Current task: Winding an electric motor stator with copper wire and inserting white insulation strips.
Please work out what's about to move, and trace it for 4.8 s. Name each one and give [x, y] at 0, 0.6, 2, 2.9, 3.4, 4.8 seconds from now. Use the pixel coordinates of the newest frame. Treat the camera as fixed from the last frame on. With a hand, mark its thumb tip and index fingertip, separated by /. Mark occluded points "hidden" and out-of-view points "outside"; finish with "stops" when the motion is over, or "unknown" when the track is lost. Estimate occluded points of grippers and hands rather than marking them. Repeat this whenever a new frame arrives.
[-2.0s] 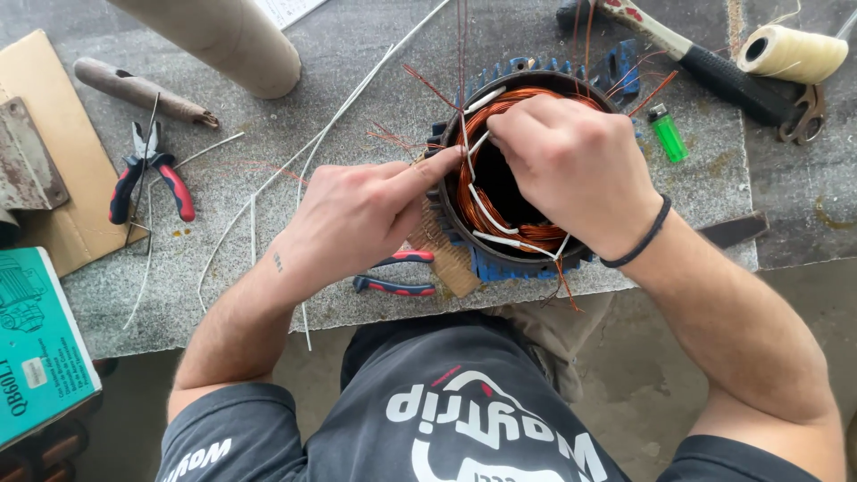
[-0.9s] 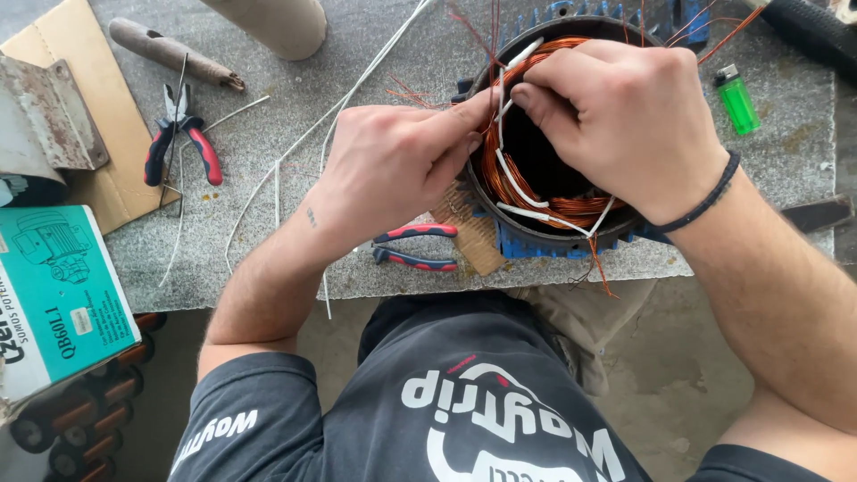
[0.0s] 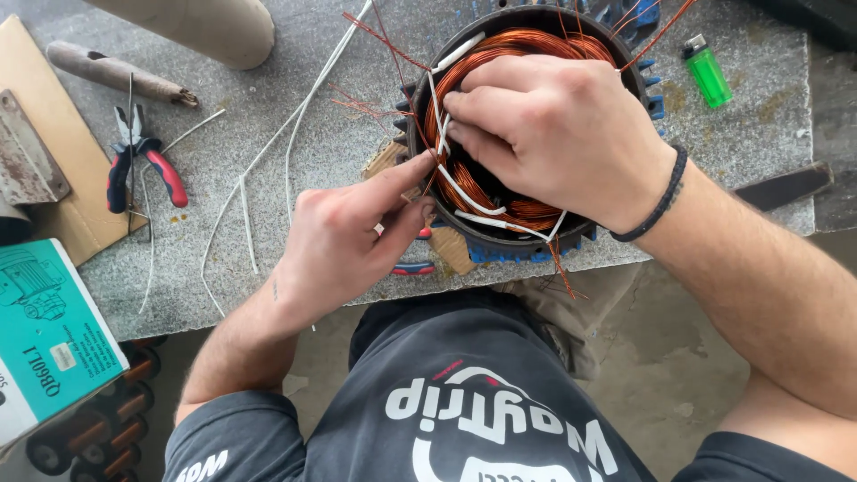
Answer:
copper lead wire with white insulation sleeve: [443, 137] [446, 134] [458, 128] [465, 138] [479, 129] [490, 135]
left hand: [422, 207]/[430, 151] [417, 216]/[434, 156] [415, 215]/[412, 171] [459, 172]/[441, 191] [468, 168]/[456, 163] [483, 176]/[472, 164]
right hand: [463, 130]/[461, 109] [446, 149]/[453, 101] [706, 226]/[702, 192] [679, 248]/[676, 223] [531, 304]/[541, 218] [516, 306]/[509, 199]

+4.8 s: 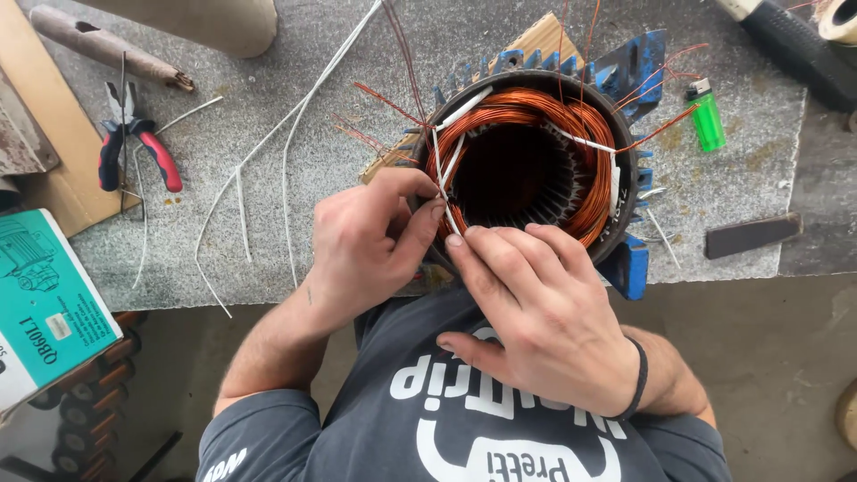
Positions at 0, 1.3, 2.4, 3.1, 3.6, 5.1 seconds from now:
copper lead wire with white insulation sleeve: [451, 163] [438, 167] [430, 201] [432, 202] [435, 200] [423, 178]
left hand: [439, 204]/[428, 192] [402, 259]/[423, 225] [424, 269]/[431, 227] [431, 269]/[442, 228] [430, 271]/[441, 228] [399, 394]/[410, 370]
right hand: [449, 337]/[455, 239] [443, 341]/[431, 251] [465, 196]/[424, 155] [463, 192]/[428, 147] [473, 193]/[430, 145] [497, 352]/[502, 300]

